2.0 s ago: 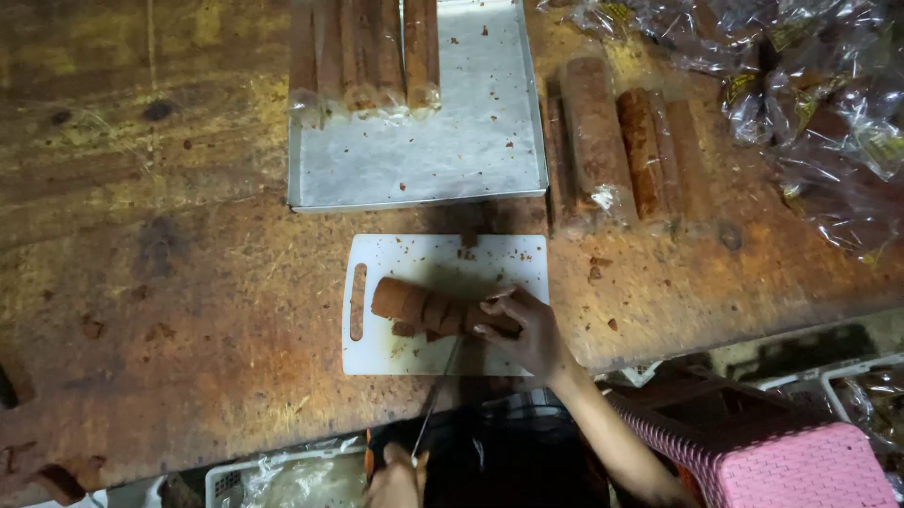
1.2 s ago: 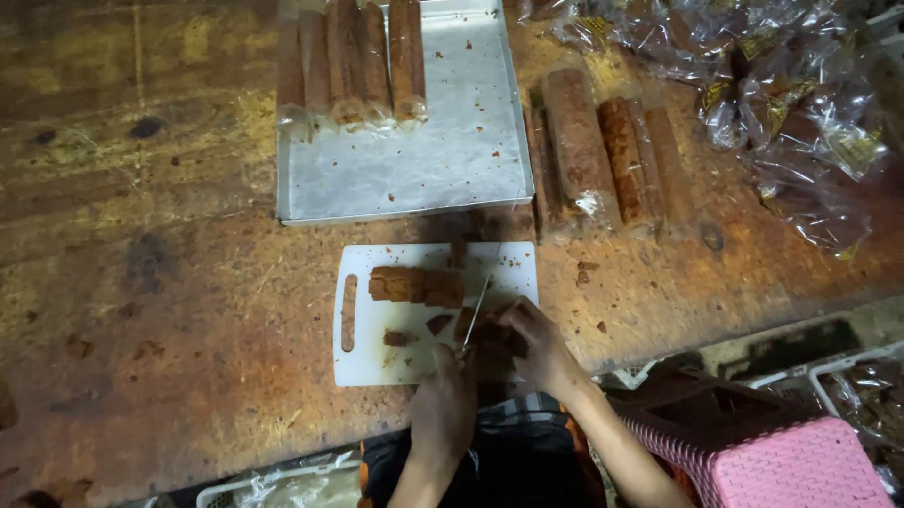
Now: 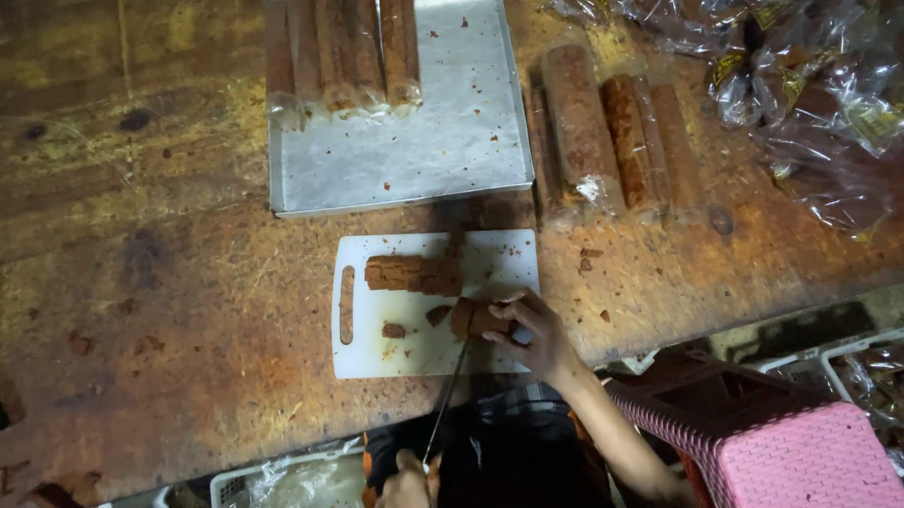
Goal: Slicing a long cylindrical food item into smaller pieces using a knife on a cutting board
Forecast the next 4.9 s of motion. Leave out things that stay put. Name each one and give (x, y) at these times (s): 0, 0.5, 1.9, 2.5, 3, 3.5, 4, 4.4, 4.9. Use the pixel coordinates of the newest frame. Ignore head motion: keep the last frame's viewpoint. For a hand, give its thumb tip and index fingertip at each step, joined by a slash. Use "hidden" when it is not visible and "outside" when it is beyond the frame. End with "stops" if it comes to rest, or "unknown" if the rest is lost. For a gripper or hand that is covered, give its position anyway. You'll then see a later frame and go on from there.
white-handled kitchen knife: (442, 408) (476, 330) (460, 392) (338, 354) (262, 342) stops
brown cake roll with ragged slices: (441, 284) (439, 284) (444, 282) (440, 284) (425, 277) (407, 300) (417, 309) (439, 313) (439, 163)
left hand: (440, 454)/(411, 474) (479, 360)/(466, 358) (466, 414)/(442, 422) (356, 392)/(338, 413) (319, 268)/(309, 270) (380, 312)/(375, 279) (370, 326)/(398, 287) (383, 342)/(404, 289) (411, 197)/(407, 153)
right hand: (487, 333)/(500, 321) (531, 353)/(508, 312) (507, 333)/(516, 322) (509, 338)/(512, 309) (453, 249)/(443, 242) (433, 307)/(432, 281) (452, 336)/(449, 288) (492, 359)/(491, 289) (490, 177)/(481, 139)

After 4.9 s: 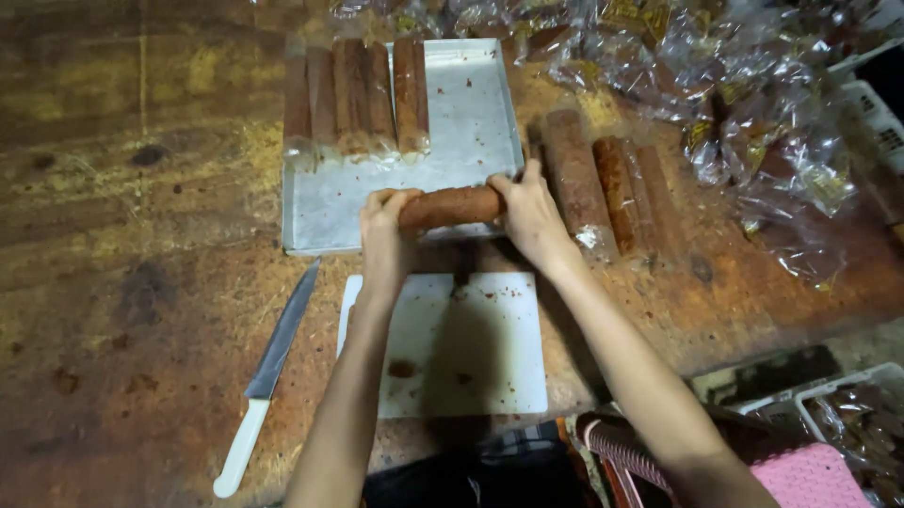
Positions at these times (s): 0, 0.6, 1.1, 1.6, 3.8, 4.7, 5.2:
white-handled kitchen knife: (264, 381) (264, 381) (264, 381) (264, 381) (264, 381) (374, 339) (397, 313)
long brown cake roll: (411, 93) (411, 93) (411, 77) (522, 194) (450, 344) stops
left hand: (420, 237)/(420, 197) (412, 229)/(422, 207) (384, 257)/(376, 227) (493, 414)/(512, 392) outside/(168, 490) (380, 410)/(365, 404) (403, 362)/(385, 372)
right hand: (497, 221)/(490, 186) (467, 191)/(466, 202) (402, 114)/(407, 108) (503, 265)/(514, 216) (436, 372)/(423, 317) (425, 365)/(403, 323) (443, 354)/(415, 328)

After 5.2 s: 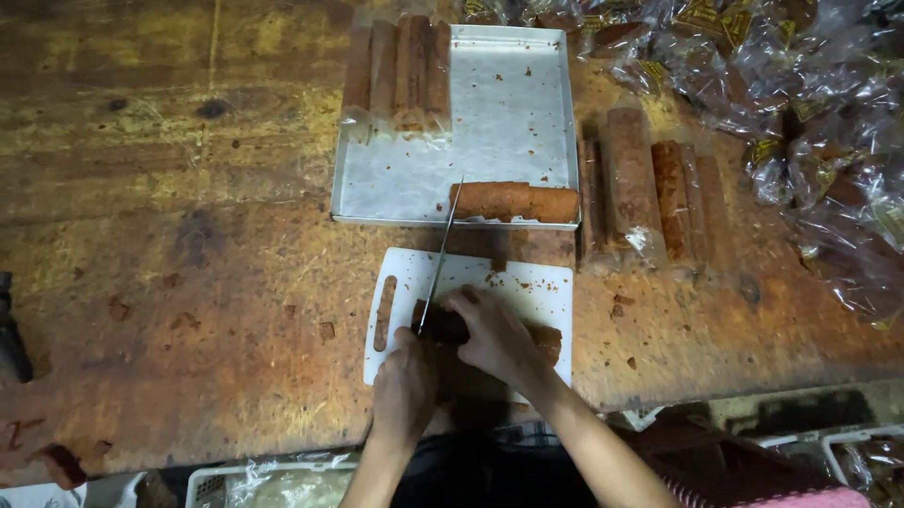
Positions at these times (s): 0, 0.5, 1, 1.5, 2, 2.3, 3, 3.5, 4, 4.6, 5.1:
white-handled kitchen knife: (429, 296) (423, 329) (405, 397) (401, 414) (446, 299) (443, 309) (417, 409) (426, 385) (465, 306) (452, 358) (426, 420)
left hand: (431, 345)/(412, 351) (405, 396)/(404, 390) (403, 436)/(381, 458) (402, 454)/(373, 463) (440, 344)/(431, 348) (432, 377)/(407, 343) (415, 451)/(388, 466) (421, 418)/(396, 407) (492, 411)/(447, 351) (437, 412)/(430, 421) (419, 466)/(396, 483)
right hand: (473, 342)/(449, 313) (445, 345)/(447, 312) (443, 342)/(449, 311) (443, 360)/(447, 312) (494, 340)/(478, 319) (467, 349)/(468, 308) (461, 344)/(469, 310) (482, 360)/(473, 311) (513, 343)/(495, 317) (481, 350)/(494, 318) (478, 355)/(491, 313)

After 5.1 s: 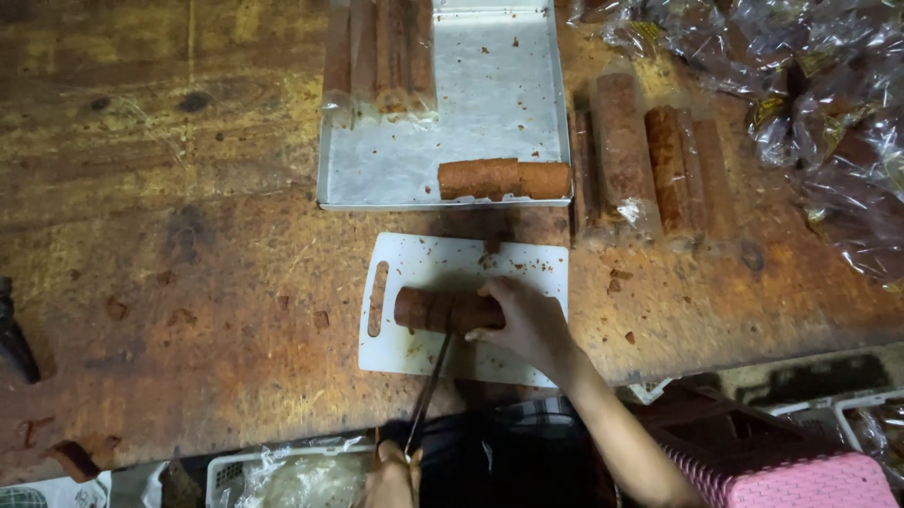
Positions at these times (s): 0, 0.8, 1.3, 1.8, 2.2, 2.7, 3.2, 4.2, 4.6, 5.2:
white-handled kitchen knife: (424, 405) (473, 292) (461, 342) (443, 398) (441, 402) (481, 321) (488, 305) (469, 370) (443, 418) (475, 347)
left hand: (419, 450)/(397, 468) (472, 331)/(457, 340) (450, 387)/(447, 392) (442, 435)/(417, 454) (436, 443)/(413, 462) (486, 365)/(462, 367) (483, 342)/(471, 350) (464, 412)/(445, 419) (443, 467)/(416, 479) (466, 388)/(444, 361)
right hand: (472, 339)/(483, 295) (517, 341)/(504, 302) (493, 340)/(500, 300) (489, 340)/(500, 298) (491, 340)/(497, 298) (523, 350)/(504, 297) (522, 346)/(515, 304) (502, 340)/(517, 303) (499, 341)/(514, 302) (500, 359)/(512, 302)

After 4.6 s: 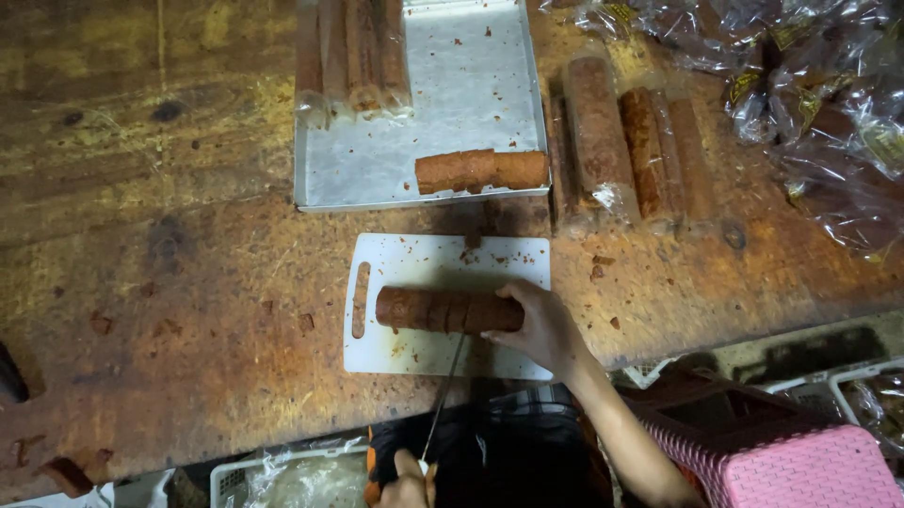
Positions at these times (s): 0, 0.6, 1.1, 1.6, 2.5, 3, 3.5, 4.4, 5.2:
white-handled kitchen knife: (436, 415) (463, 343) (491, 299) (486, 310) (467, 379) (457, 399) (449, 415) (497, 308) (508, 307)
left hand: (439, 464)/(412, 477) (455, 385)/(433, 359) (488, 343)/(472, 348) (482, 357)/(457, 343) (465, 416)/(436, 405) unknown
right hand: (485, 336)/(498, 295) (486, 353)/(497, 296) (533, 348)/(517, 304) (510, 340)/(515, 308) (504, 336)/(517, 306) (504, 336)/(513, 301) (506, 340)/(515, 307) (547, 352)/(532, 296) (537, 350)/(530, 312)

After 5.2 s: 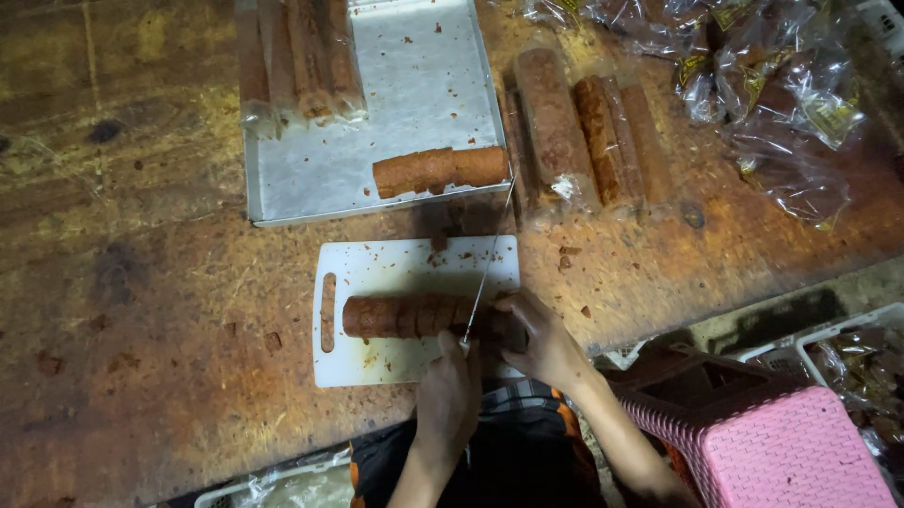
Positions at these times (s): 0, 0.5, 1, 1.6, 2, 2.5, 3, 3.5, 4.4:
white-handled kitchen knife: (476, 306) (474, 309) (473, 313) (468, 328) (464, 340) (460, 353) (454, 373) (448, 398) (442, 416)
left hand: (475, 347)/(458, 353) (475, 350)/(457, 355) (473, 357)/(457, 360) (473, 368)/(446, 370) (468, 376)/(447, 384) (460, 386)/(446, 406) (456, 405)/(420, 394) (450, 432)/(432, 456) (445, 457)/(417, 468)
right hand: (507, 347)/(496, 310) (496, 345)/(495, 310) (493, 343)/(494, 312) (483, 340)/(493, 313) stops

